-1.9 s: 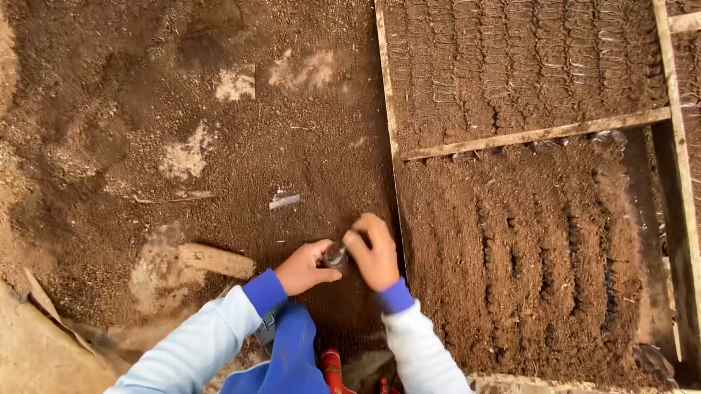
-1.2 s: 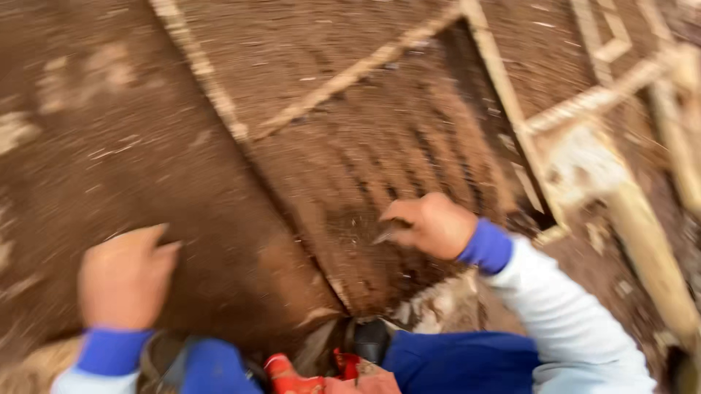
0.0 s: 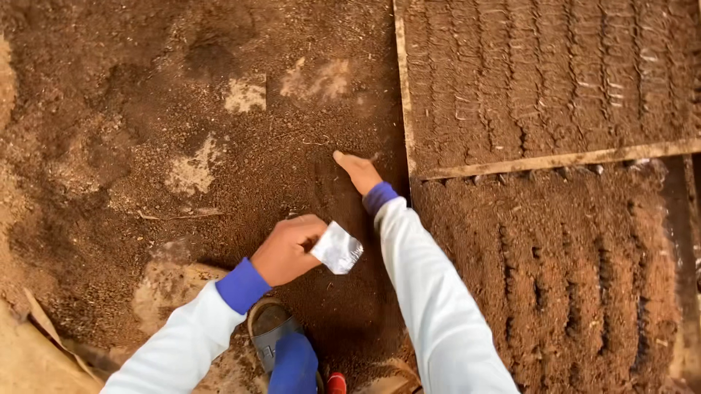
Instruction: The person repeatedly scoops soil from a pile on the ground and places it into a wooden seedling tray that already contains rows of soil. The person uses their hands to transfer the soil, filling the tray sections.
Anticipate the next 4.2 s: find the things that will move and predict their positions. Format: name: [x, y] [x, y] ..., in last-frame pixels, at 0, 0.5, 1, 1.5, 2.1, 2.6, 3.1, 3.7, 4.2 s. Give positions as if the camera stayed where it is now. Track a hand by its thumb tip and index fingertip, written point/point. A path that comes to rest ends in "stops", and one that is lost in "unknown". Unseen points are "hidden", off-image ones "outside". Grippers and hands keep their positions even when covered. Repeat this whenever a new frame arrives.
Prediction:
small clear plastic seedling bag: [336, 248] [343, 287] [328, 273] [334, 301] [358, 273] [351, 278] [344, 283] [347, 275] outside
left hand: [336, 248]/[335, 244] [340, 282]/[342, 275] [323, 275]/[319, 269] [325, 287]/[334, 287] [361, 267]/[351, 270] [355, 273]/[360, 269] [357, 302]/[360, 284] [351, 284]/[350, 253] [346, 286]/[350, 251]
right hand: [329, 156]/[331, 154] [350, 275]/[343, 281] [334, 274]/[332, 277] [352, 173]/[361, 138] [367, 196]/[344, 219] [381, 213]/[378, 202] [345, 297]/[362, 252] [354, 280]/[346, 255] outside

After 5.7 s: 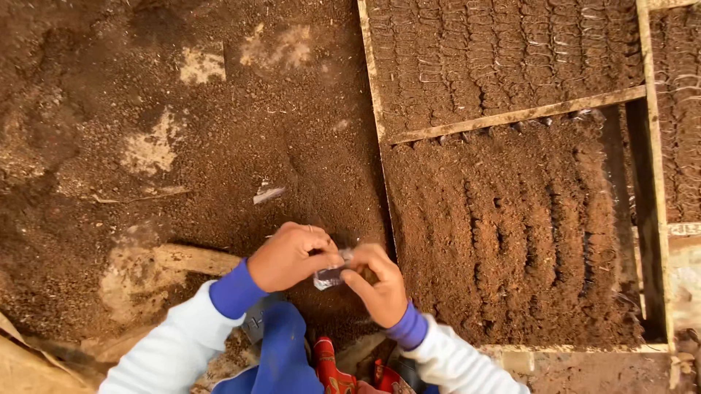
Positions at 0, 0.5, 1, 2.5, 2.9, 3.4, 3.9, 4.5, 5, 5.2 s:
small clear plastic seedling bag: [331, 273] [315, 236] [335, 239] [326, 255] [313, 261] [316, 237] hidden hidden hidden hidden
left hand: [341, 260]/[339, 259] [303, 238]/[306, 235] [326, 224]/[332, 223] [317, 249]/[316, 246] [307, 267]/[310, 256] [306, 238]/[313, 239] [345, 238]/[347, 241] [344, 245]/[343, 244] [353, 248]/[350, 245] [344, 252]/[346, 250]
right hand: [344, 271]/[347, 266] [355, 169]/[361, 150] [320, 145]/[322, 150] [336, 248]/[334, 258] [322, 258]/[320, 263] [304, 142]/[309, 134] [352, 165]/[345, 179] [369, 161]/[347, 180] [347, 180]/[351, 185] [343, 183]/[334, 188]

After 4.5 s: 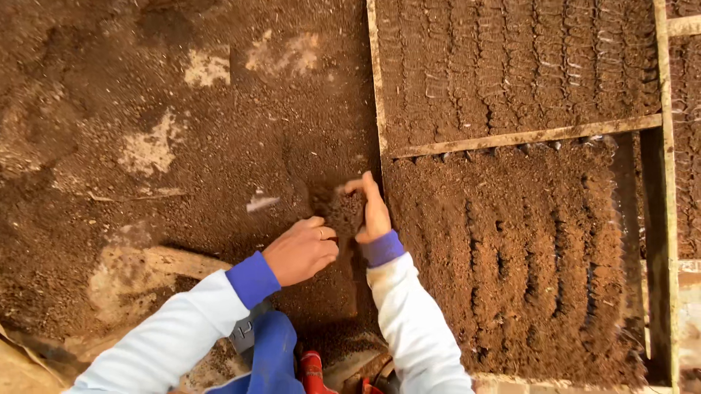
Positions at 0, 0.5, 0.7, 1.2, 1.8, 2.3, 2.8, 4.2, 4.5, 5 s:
small clear plastic seedling bag: hidden hidden hidden hidden [321, 269] [318, 260] [364, 275] hidden hidden hidden
small clear plastic seedling bag: hidden hidden hidden hidden hidden hidden hidden [320, 244] [326, 257] hidden
left hand: [336, 258]/[335, 257] [344, 263]/[342, 259] [336, 265]/[338, 263] [336, 262]/[338, 259] [337, 286]/[322, 249] [328, 271]/[328, 249] [342, 279]/[356, 256] [318, 245]/[322, 243] [329, 252]/[328, 252] [334, 254]/[334, 254]
right hand: [368, 173]/[344, 191] [344, 190]/[349, 196] [339, 195]/[330, 198] [351, 199]/[343, 191] [318, 274]/[321, 272] [330, 229]/[342, 219] [359, 286]/[365, 261] [327, 165]/[315, 170] [337, 179]/[325, 195] [351, 187]/[334, 191]

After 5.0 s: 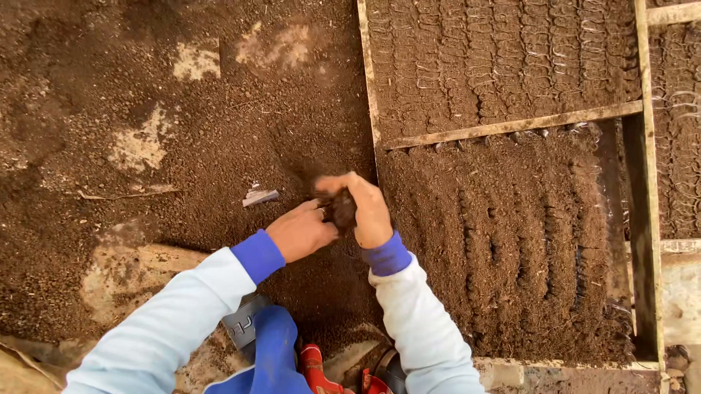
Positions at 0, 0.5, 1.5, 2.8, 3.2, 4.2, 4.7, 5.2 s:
small clear plastic seedling bag: hidden hidden [324, 188] [324, 188] [324, 188] [277, 226] [323, 224] [322, 253]
left hand: [334, 238]/[333, 239] [332, 232]/[335, 228] [334, 255]/[335, 242] [338, 253]/[348, 230] [320, 250]/[333, 231] [266, 222]/[262, 220] [321, 225]/[324, 228] [315, 241]/[323, 248]
right hand: [349, 170]/[333, 175] [363, 189]/[348, 176] [346, 222]/[346, 212] [617, 307]/[605, 289] [484, 240]/[479, 221] [310, 124]/[323, 91] [312, 182]/[308, 158] [333, 250]/[330, 245]

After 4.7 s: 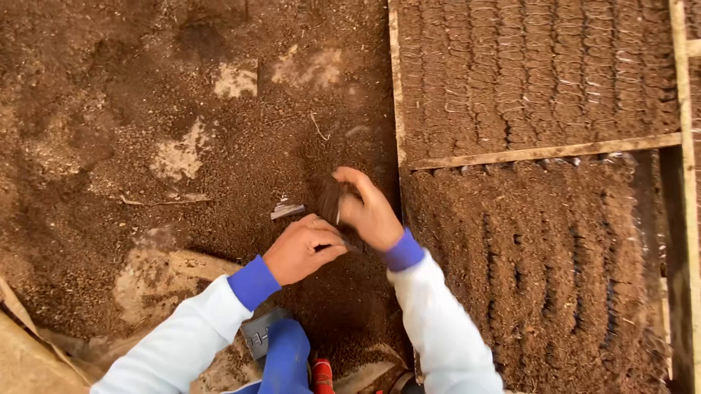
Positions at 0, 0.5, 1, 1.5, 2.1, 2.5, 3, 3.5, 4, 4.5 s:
small clear plastic seedling bag: [345, 244] [344, 273] hidden hidden hidden [347, 275] [344, 273] [440, 302] hidden hidden
small clear plastic seedling bag: hidden hidden hidden hidden hidden hidden hidden hidden [284, 208] [312, 234]
left hand: [344, 245]/[347, 249] [338, 262]/[345, 268] [355, 254]/[355, 254] [371, 255]/[366, 256] [358, 258]/[356, 255] [363, 288]/[359, 273] [361, 289]/[356, 267] [355, 274]/[366, 249] [277, 213]/[272, 213] [304, 233]/[307, 230]
right hand: [338, 203]/[335, 180] [356, 271]/[352, 265] [383, 186]/[364, 195] [373, 220]/[393, 181] [364, 238]/[371, 189] [369, 279]/[369, 245] [356, 239]/[354, 236] [447, 313]/[446, 290] [659, 348]/[645, 321] [428, 229]/[418, 200]

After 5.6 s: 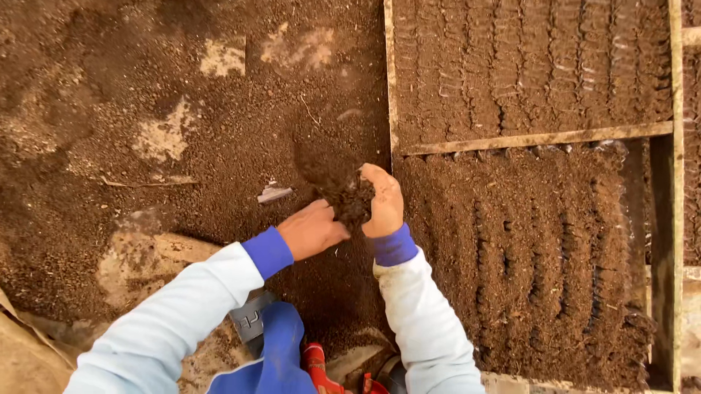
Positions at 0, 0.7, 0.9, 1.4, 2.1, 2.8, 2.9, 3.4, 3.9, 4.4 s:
small clear plastic seedling bag: hidden hidden [321, 260] [337, 255] hidden hidden hidden hidden hidden hidden
small clear plastic seedling bag: hidden hidden hidden hidden [272, 191] [333, 226] [334, 224] [330, 237] [326, 250] [323, 262]
left hand: [346, 239]/[344, 237] [337, 232]/[338, 229] [345, 280]/[335, 239] [336, 251]/[337, 210] [271, 193]/[264, 195] [323, 219]/[331, 219] [331, 223]/[334, 222] [336, 235]/[331, 231] [333, 238]/[334, 232] [332, 276]/[335, 253]
right hand: [347, 175]/[335, 182] [355, 224]/[351, 196] [342, 256]/[340, 216] [332, 264]/[335, 228] [652, 317]/[628, 296] [323, 152]/[328, 146] [329, 150]/[326, 150] [332, 162]/[343, 154] [355, 228]/[352, 193] [342, 238]/[342, 232]

